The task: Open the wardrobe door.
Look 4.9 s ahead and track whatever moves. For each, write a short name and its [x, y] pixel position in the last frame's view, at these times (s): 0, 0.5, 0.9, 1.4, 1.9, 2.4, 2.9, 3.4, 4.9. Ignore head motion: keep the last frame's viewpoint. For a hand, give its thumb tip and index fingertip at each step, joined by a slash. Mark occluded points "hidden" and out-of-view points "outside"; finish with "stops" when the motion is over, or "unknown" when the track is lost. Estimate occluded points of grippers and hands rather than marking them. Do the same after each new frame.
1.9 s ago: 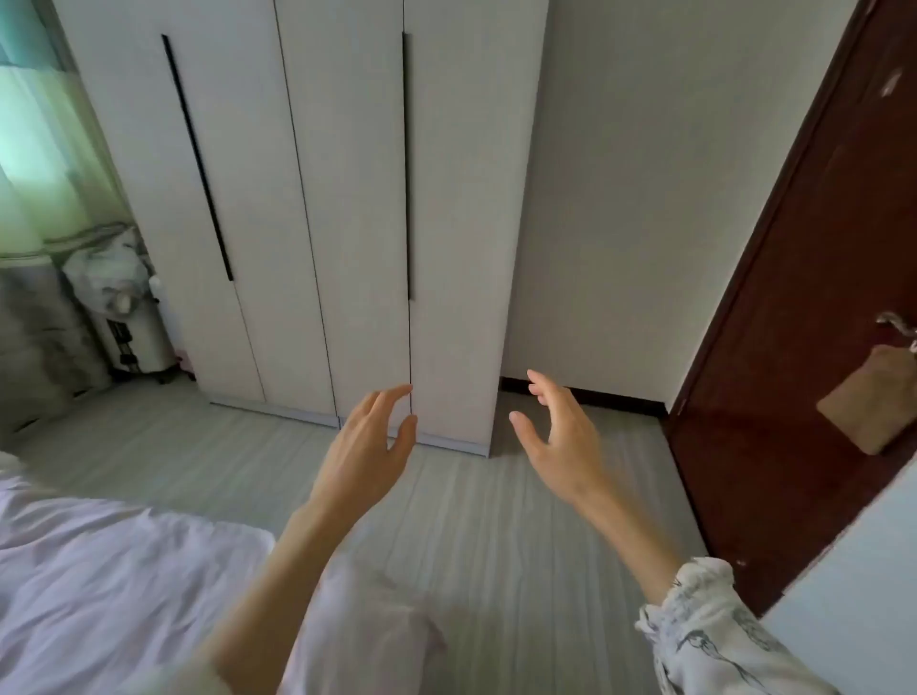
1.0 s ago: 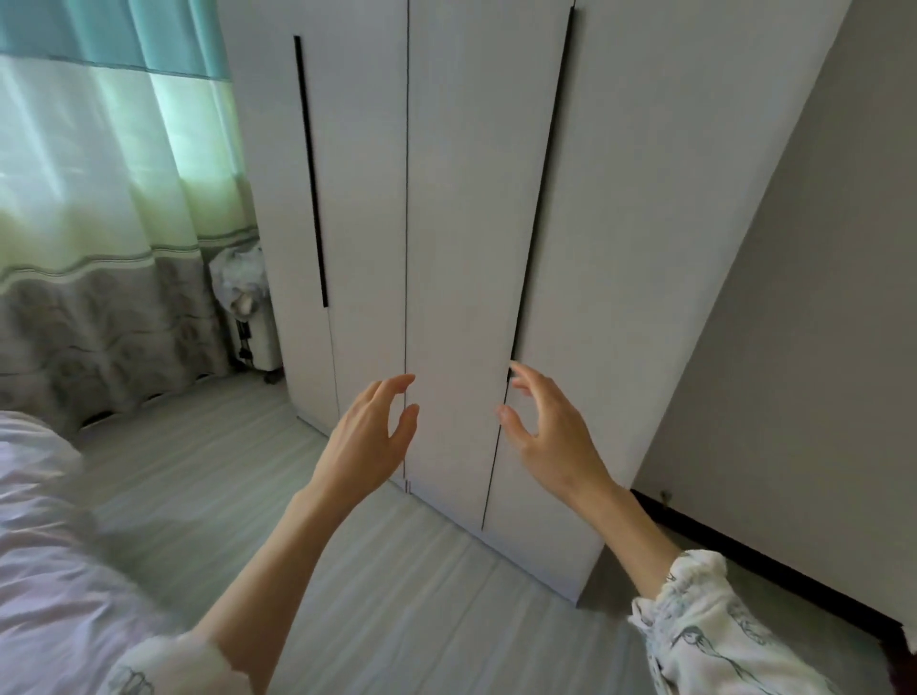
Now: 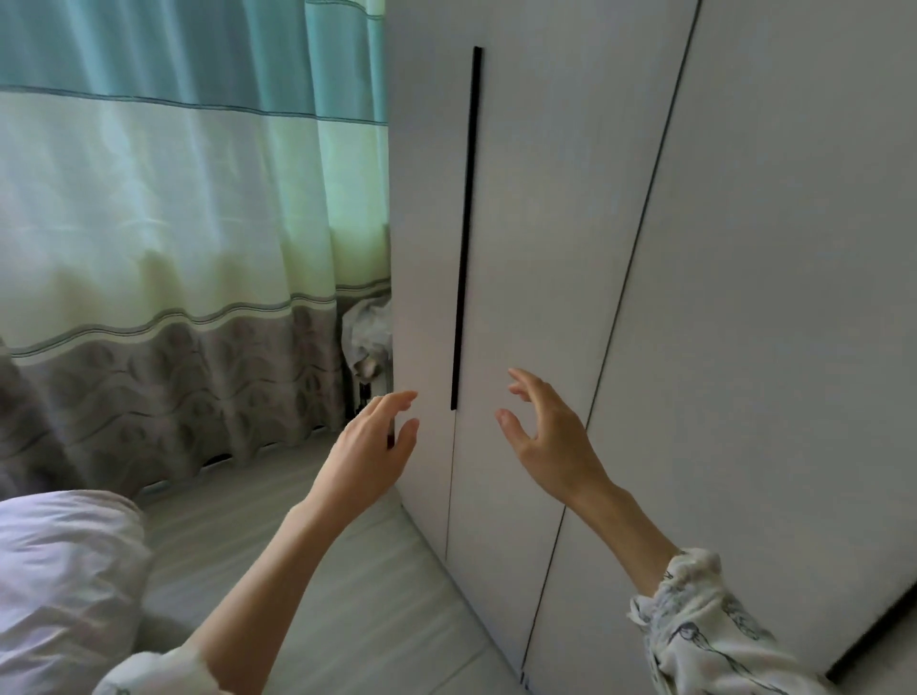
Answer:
wardrobe door with long black handle: [427, 272] [427, 272] [427, 272] [427, 272] [446, 193] [413, 184] [329, 184] [272, 171] [208, 200]
plain wardrobe door without handle: [542, 301] [542, 301] [542, 301] [542, 301] [542, 301] [542, 301] [542, 301] [542, 301] [608, 188]
left hand: [414, 420]/[414, 390] [381, 310]/[387, 296] [383, 253]/[391, 242] [448, 221]/[455, 203] [457, 225]/[468, 201] [398, 225]/[412, 200] [297, 220]/[309, 191] [238, 203]/[249, 187] [466, 212]/[478, 187]
right hand: [497, 407]/[506, 364] [444, 300]/[453, 277] [432, 263]/[446, 243] [477, 220]/[486, 183] [481, 223]/[493, 186] [415, 235]/[426, 220] [323, 231]/[313, 212] [254, 209]/[272, 206] [489, 233]/[494, 196]

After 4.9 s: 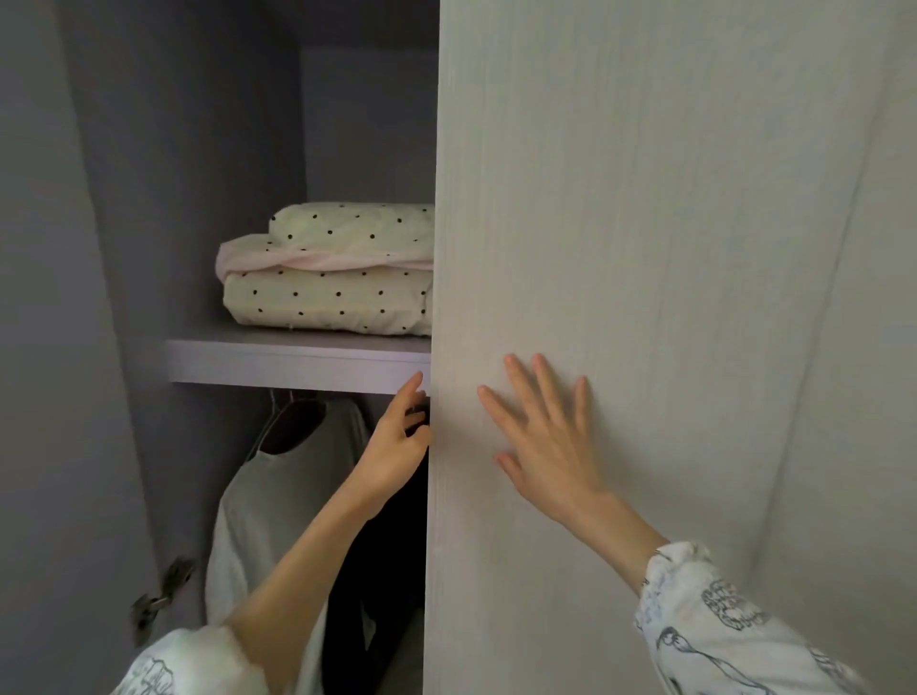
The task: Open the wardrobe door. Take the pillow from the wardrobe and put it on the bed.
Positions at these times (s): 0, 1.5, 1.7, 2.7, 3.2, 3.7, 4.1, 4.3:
plain wardrobe door without handle: [623, 344] [875, 692] outside [692, 362] stops
polka-dot pillow with pink underside: [365, 236] [365, 236] [365, 236] [365, 236] [365, 236] [365, 236] [468, 234] [468, 225]
left hand: [432, 424]/[425, 370] outside unknown
right hand: [502, 451]/[487, 386] outside outside outside [526, 364]/[520, 344] [504, 251]/[514, 211] [486, 261]/[492, 206] [492, 251]/[493, 194]

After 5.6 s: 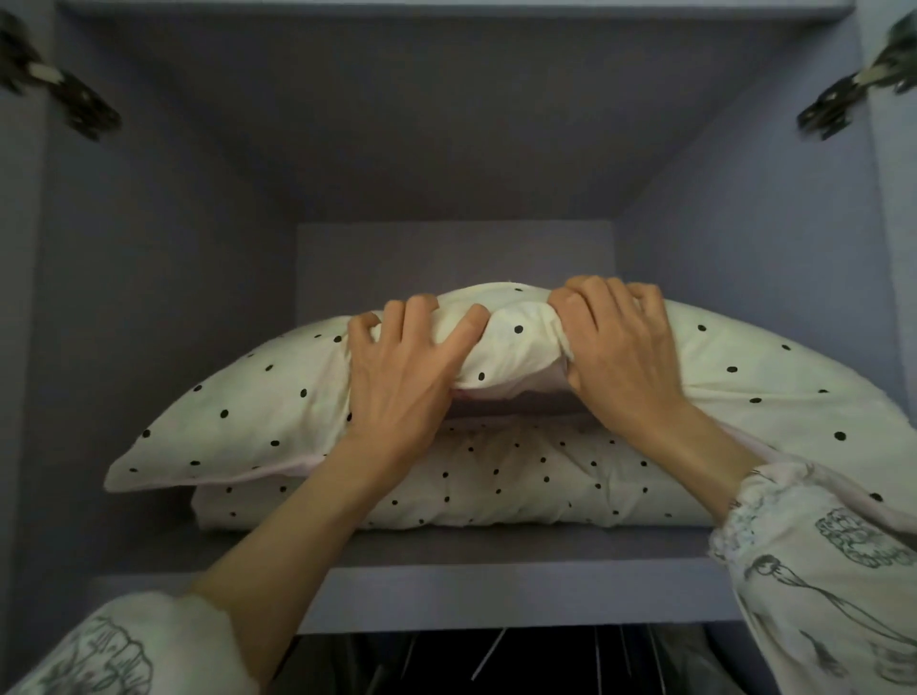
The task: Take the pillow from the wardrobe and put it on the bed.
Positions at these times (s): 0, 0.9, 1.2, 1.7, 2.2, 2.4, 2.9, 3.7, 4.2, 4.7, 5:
polka-dot pillow with pink underside: [509, 358] [507, 522] [519, 525] [537, 542] [532, 574] [532, 655] [528, 673] [516, 683] [521, 674] outside outside
left hand: [422, 368]/[461, 314] [398, 679]/[448, 562] outside/[477, 558] [502, 427]/[502, 371] [493, 438]/[467, 384] [452, 503]/[425, 449] [443, 561]/[428, 484] [454, 550]/[438, 482] [452, 575]/[430, 489] outside/[366, 632] outside
right hand: [578, 322]/[561, 300] outside/[549, 578] [512, 535]/[518, 455] [514, 533]/[533, 472] [539, 546]/[556, 488] [545, 525]/[563, 463] [512, 550]/[501, 493] outside outside outside/[810, 692] outside

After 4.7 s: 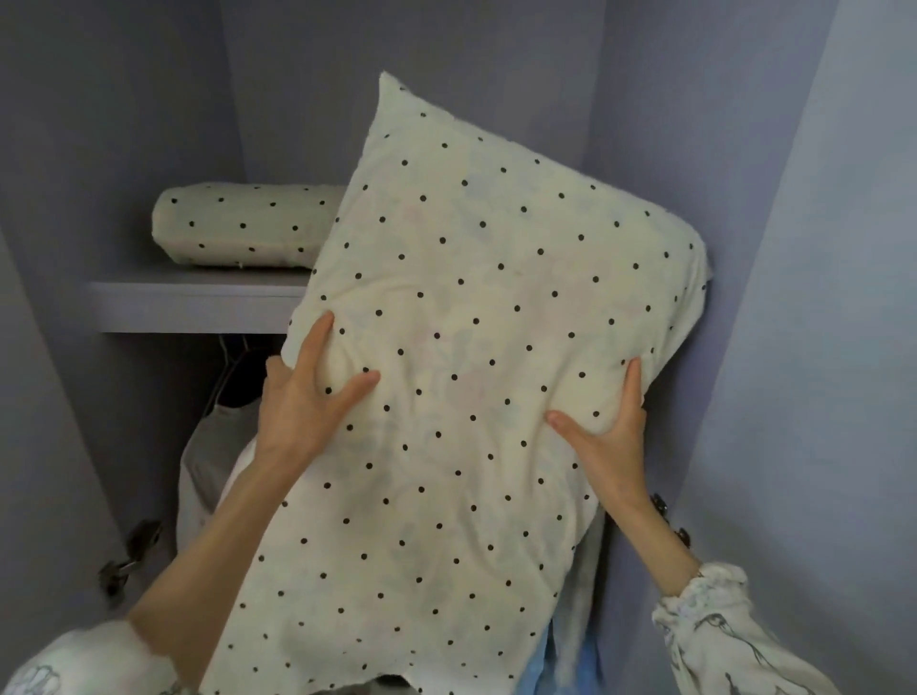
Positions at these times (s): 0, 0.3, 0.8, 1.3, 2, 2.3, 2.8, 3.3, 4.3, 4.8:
polka-dot pillow with pink underside: [458, 408] [487, 522] outside hidden hidden hidden hidden hidden hidden hidden
left hand: [377, 369]/[326, 312] [395, 443]/[349, 382] outside/[397, 649] outside unknown
right hand: [544, 413]/[629, 352] [591, 490]/[694, 417] outside unknown

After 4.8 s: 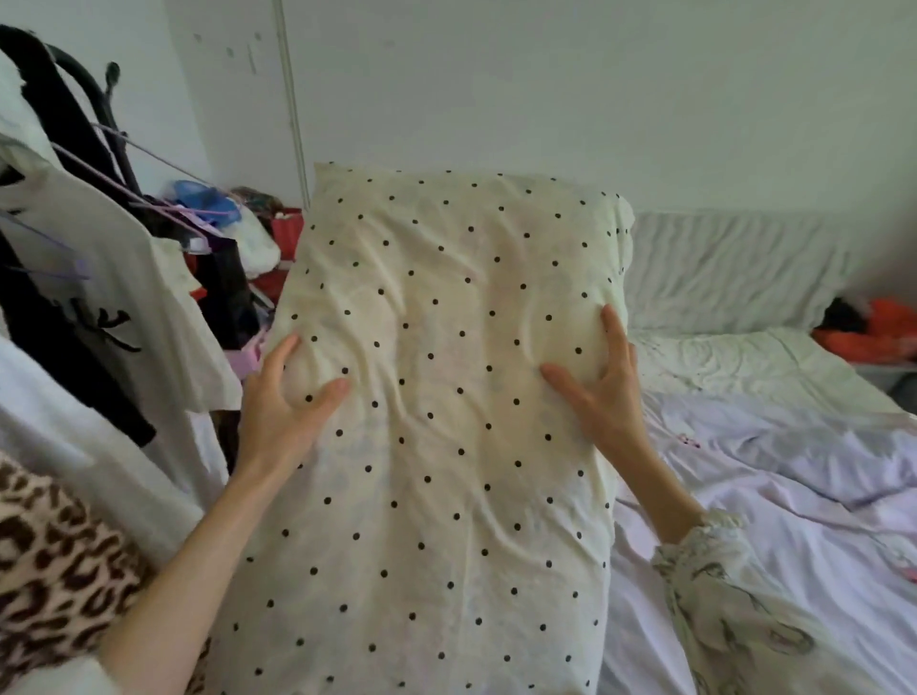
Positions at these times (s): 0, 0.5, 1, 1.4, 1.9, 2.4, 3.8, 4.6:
polka-dot pillow with pink underside: [444, 423] [460, 291] [507, 266] [545, 269] [564, 300] [562, 347] [567, 344] [572, 348]
left hand: [348, 375]/[298, 326] [411, 252]/[392, 226] [481, 228]/[469, 211] [526, 229]/[520, 217] [560, 262]/[562, 256] [567, 311]/[572, 307] [557, 311]/[558, 306] [603, 307]/[608, 305]
right hand: [541, 361]/[606, 303] [518, 259]/[565, 233] [555, 242]/[593, 230] [585, 250]/[620, 245] [595, 290]/[626, 295] [594, 344]/[618, 353] [573, 342]/[592, 356] [616, 336]/[639, 345]

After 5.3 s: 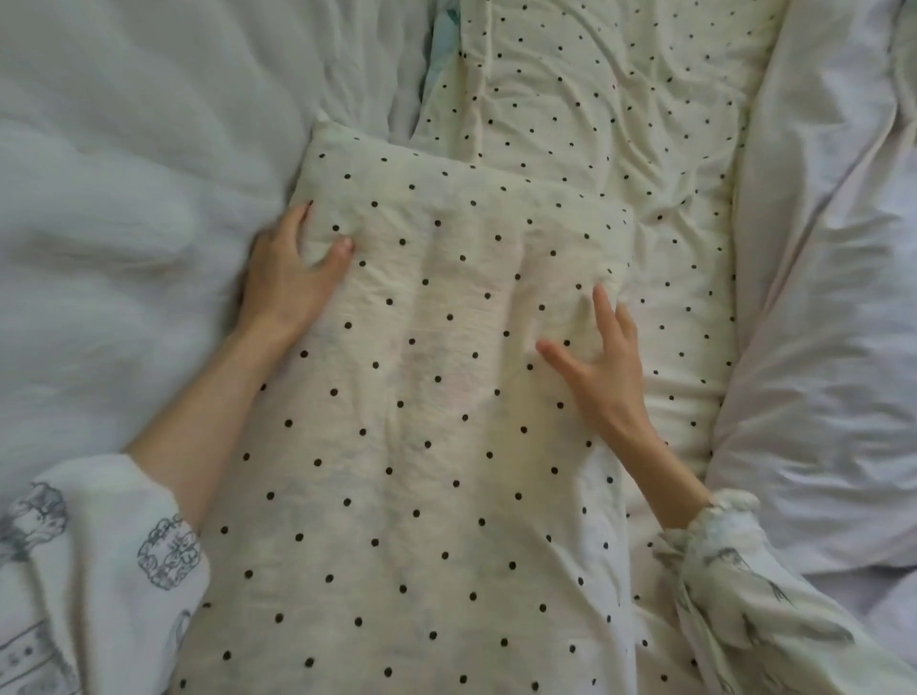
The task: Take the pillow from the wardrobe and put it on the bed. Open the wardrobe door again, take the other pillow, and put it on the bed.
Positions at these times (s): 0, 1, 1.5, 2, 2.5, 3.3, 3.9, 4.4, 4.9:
polka-dot pillow with pink underside: [437, 401] [440, 465] [458, 456] [458, 456] hidden hidden hidden hidden hidden
left hand: [347, 236]/[303, 197] [350, 455]/[305, 393] [531, 655]/[517, 579] unknown
right hand: [538, 339]/[597, 281] [521, 537]/[593, 485] outside/[769, 628] unknown

